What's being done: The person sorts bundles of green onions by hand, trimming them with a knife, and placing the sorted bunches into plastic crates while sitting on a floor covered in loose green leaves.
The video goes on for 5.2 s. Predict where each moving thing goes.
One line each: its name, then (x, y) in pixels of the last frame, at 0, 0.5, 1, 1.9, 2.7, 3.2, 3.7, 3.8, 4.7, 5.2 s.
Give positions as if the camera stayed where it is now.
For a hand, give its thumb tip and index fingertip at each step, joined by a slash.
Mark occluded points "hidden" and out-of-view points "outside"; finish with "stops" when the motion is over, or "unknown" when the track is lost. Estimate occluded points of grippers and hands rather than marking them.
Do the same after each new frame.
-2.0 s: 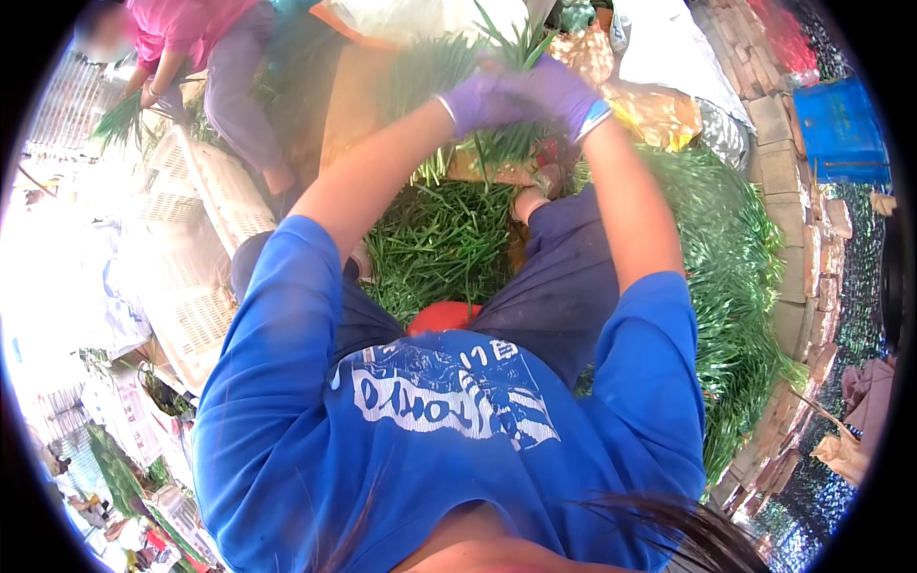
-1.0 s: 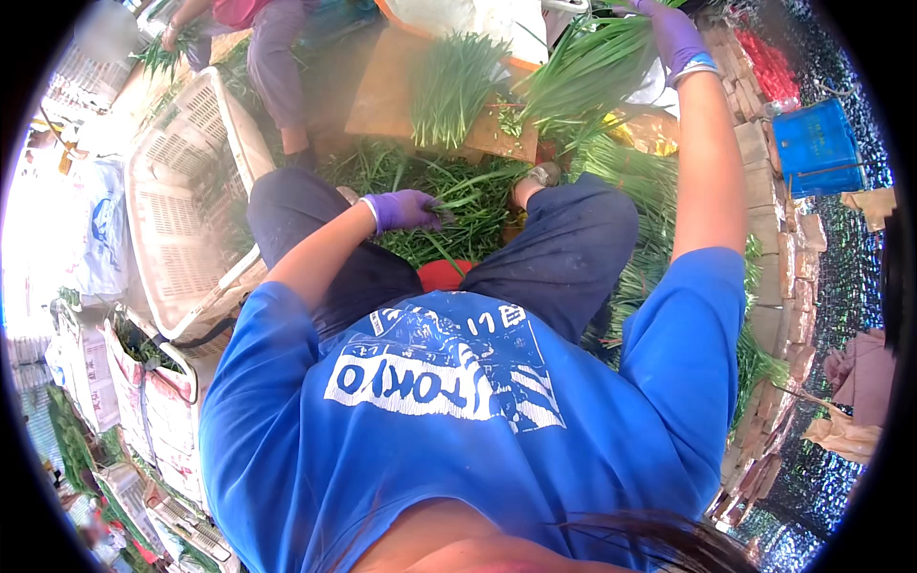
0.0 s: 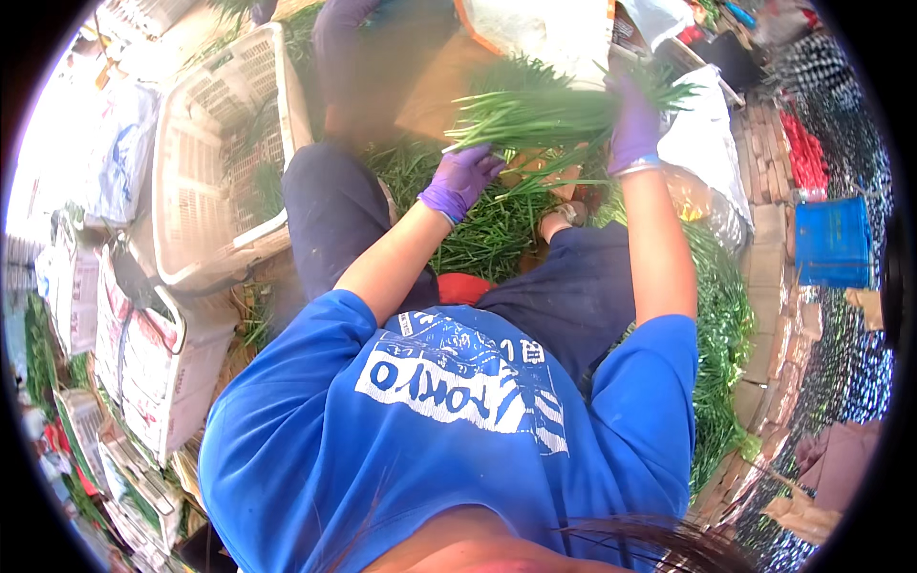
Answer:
bunch of green onions: (552, 115) (535, 132) (516, 137) (585, 171) (594, 309) (593, 271) (560, 236) (562, 239) (606, 235) (570, 222)
left hand: (483, 144)/(487, 139) (462, 162)/(459, 167) (452, 155)/(458, 161) (460, 234)/(450, 225) (517, 267)/(524, 275) (457, 196)/(478, 195) (514, 242)/(526, 230) (511, 248)/(525, 232) (412, 201)/(424, 207) (505, 203)/(523, 197)
right hand: (628, 80)/(610, 80) (608, 97)/(593, 105) (586, 105)/(573, 103) (691, 127)/(666, 104) (709, 330)/(701, 292) (720, 283)/(716, 245) (672, 215)/(659, 182) (671, 214)/(659, 182) (724, 217)/(715, 180) (683, 181)/(665, 146)

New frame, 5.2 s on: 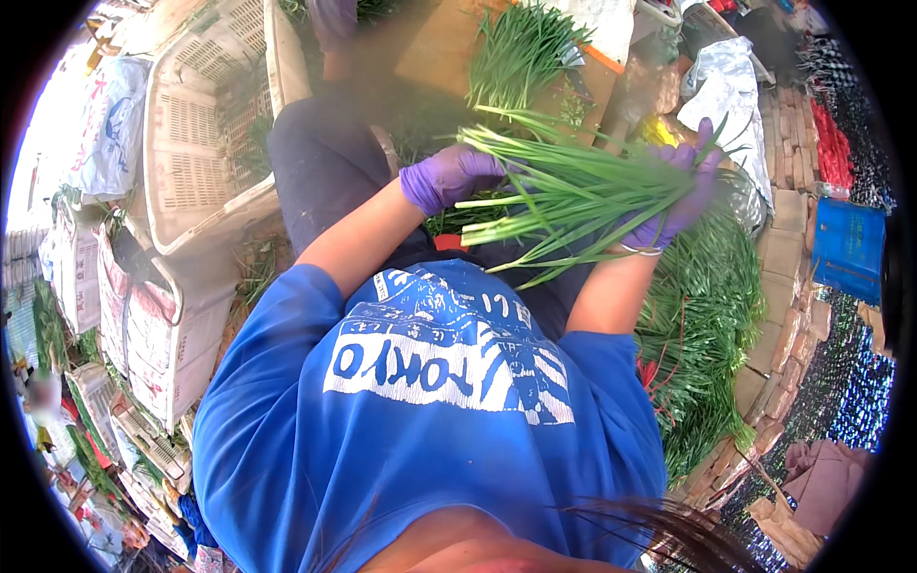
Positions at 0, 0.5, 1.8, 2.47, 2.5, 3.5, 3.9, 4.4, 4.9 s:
bunch of green onions: (587, 189) (575, 189) (622, 207) (639, 214) (639, 213) (634, 202) (639, 116) (398, 101) (364, 113)
left hand: (516, 165)/(536, 158) (487, 199)/(500, 186) (479, 162)/(476, 108) (485, 220)/(502, 182) (500, 230)/(518, 192) (459, 204)/(460, 206) (567, 168)/(565, 57) (410, 73)/(409, 45) (341, 80)/(341, 50)
right hand: (716, 161)/(699, 120) (700, 171)/(686, 135) (736, 205)/(735, 169) (755, 225)/(761, 190) (754, 222)/(760, 188) (753, 222)/(749, 181) (618, 82)/(645, 66) (557, 167)/(576, 135) (500, 194)/(507, 184)

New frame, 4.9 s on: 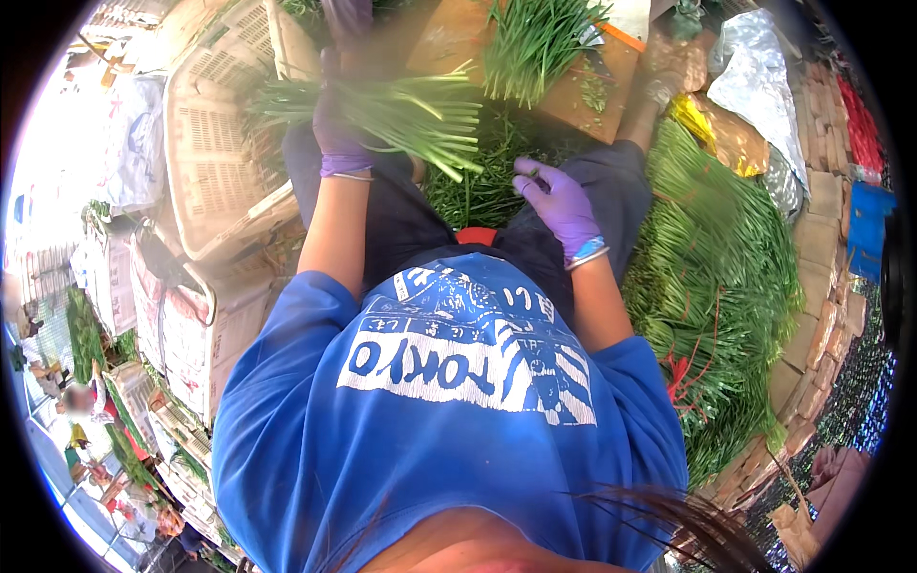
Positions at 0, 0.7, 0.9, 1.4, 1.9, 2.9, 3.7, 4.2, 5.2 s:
bunch of green onions: (375, 112) (362, 114) (352, 116) (362, 120) (460, 111) (505, 98) (490, 110) (560, 134) (643, 136)
left hand: (347, 81)/(344, 52) (309, 93)/(311, 54) (298, 99)/(295, 65) (315, 100)/(333, 69) (459, 83)/(476, 68) (472, 110)/(460, 64) (425, 62)/(439, 53) (337, 72)/(347, 56) (424, 194)/(440, 194)
right hand: (522, 184)/(530, 172) (479, 224)/(469, 225) (499, 213)/(505, 189) (451, 161)/(438, 147) (451, 198)/(450, 141) (469, 185)/(473, 184) (471, 183)/(474, 186) (513, 156)/(506, 139) (626, 145)/(624, 144)

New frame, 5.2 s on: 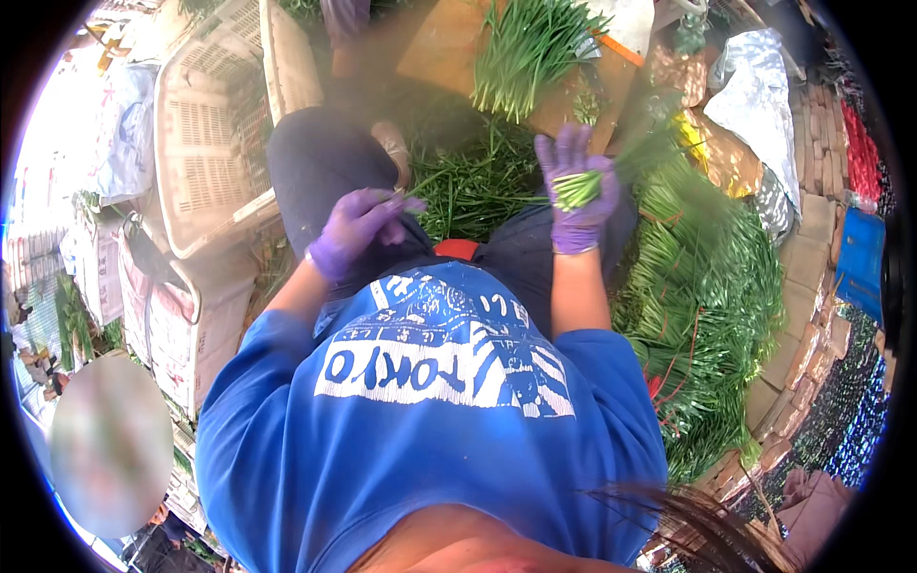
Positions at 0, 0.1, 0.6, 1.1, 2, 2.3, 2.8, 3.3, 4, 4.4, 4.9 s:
bunch of green onions: (630, 158) (656, 142) (538, 70) (534, 69) hidden hidden hidden hidden hidden hidden hidden
bunch of green onions: (251, 136) (251, 136) (251, 136) (251, 136) (251, 136) (251, 136) (261, 108) (265, 139) hidden (447, 16) (506, 76)
left hand: (406, 207)/(422, 206) (392, 219)/(405, 209) (479, 192)/(473, 171) (494, 191)/(497, 165) (271, 165)/(260, 169) (299, 164)/(277, 202) (346, 146)/(303, 148) (318, 177)/(300, 171) (246, 71)/(290, 16) (447, 135)/(522, 121) (362, 49)/(410, 13)
right hand: (612, 166)/(610, 164) (628, 139)/(622, 126) (515, 87)/(509, 88) (519, 88)/(506, 96) (397, 44)/(370, 51) (500, 49)/(480, 49) (483, 75)/(469, 75) (480, 68)/(466, 69) outside outside outside

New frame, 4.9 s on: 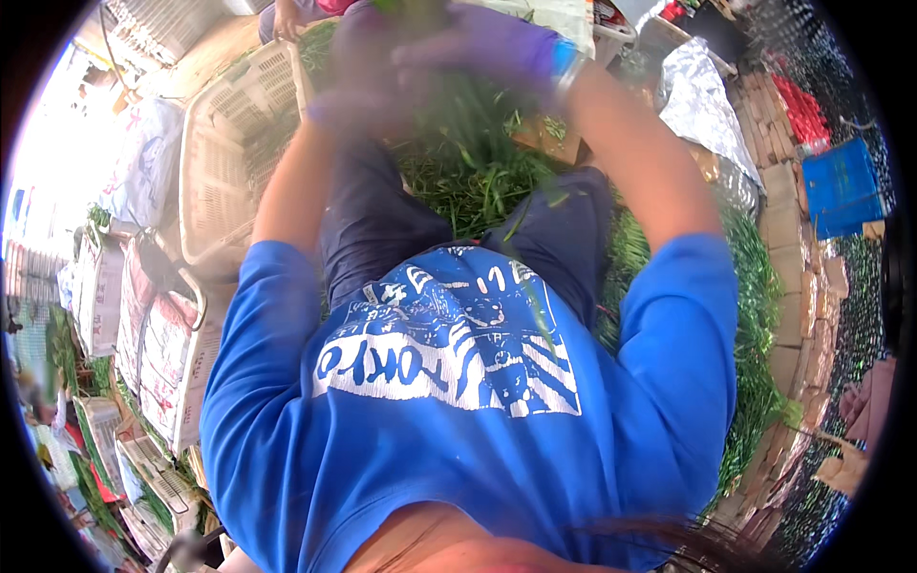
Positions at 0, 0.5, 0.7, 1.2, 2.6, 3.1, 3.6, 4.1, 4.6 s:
bunch of green onions: (466, 100) (474, 88) (502, 49) outside hidden (207, 216) (298, 246) (315, 239) (317, 241)
left hand: (371, 113)/(407, 89) (493, 170)/(502, 143) (465, 144)/(469, 152) (422, 106)/(452, 98) (218, 242)/(266, 195) (265, 292)/(261, 272) (260, 361)/(268, 348) (308, 278)/(311, 258) (307, 280)/(323, 267)
right hand: (407, 51)/(421, 55) outside outside outside unknown

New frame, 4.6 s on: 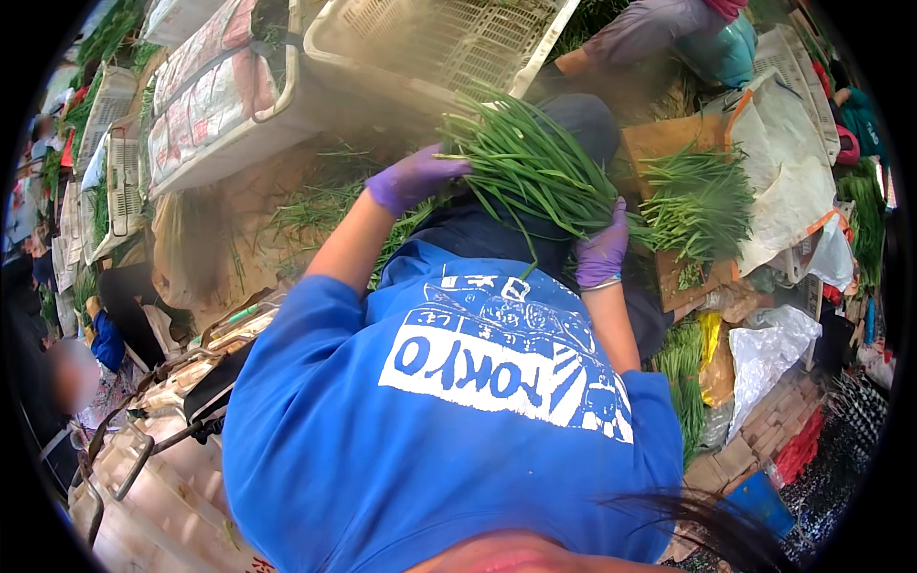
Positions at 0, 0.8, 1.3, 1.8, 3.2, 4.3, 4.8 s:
bunch of green onions: (537, 169) (551, 172) (555, 179) (560, 173) (553, 176) (580, 190) (538, 166)
left hand: (469, 165)/(485, 160) (472, 176)/(482, 167) (429, 151)/(441, 173) (408, 176)/(395, 168) (458, 120)/(463, 127) (563, 188)/(584, 171) (378, 87)/(395, 84)
right hand: (623, 200)/(601, 184) (631, 210)/(612, 192) (630, 222)/(614, 205) (630, 224)/(614, 205) (629, 217)/(613, 200) (645, 206)/(627, 192) (630, 198)/(611, 183)

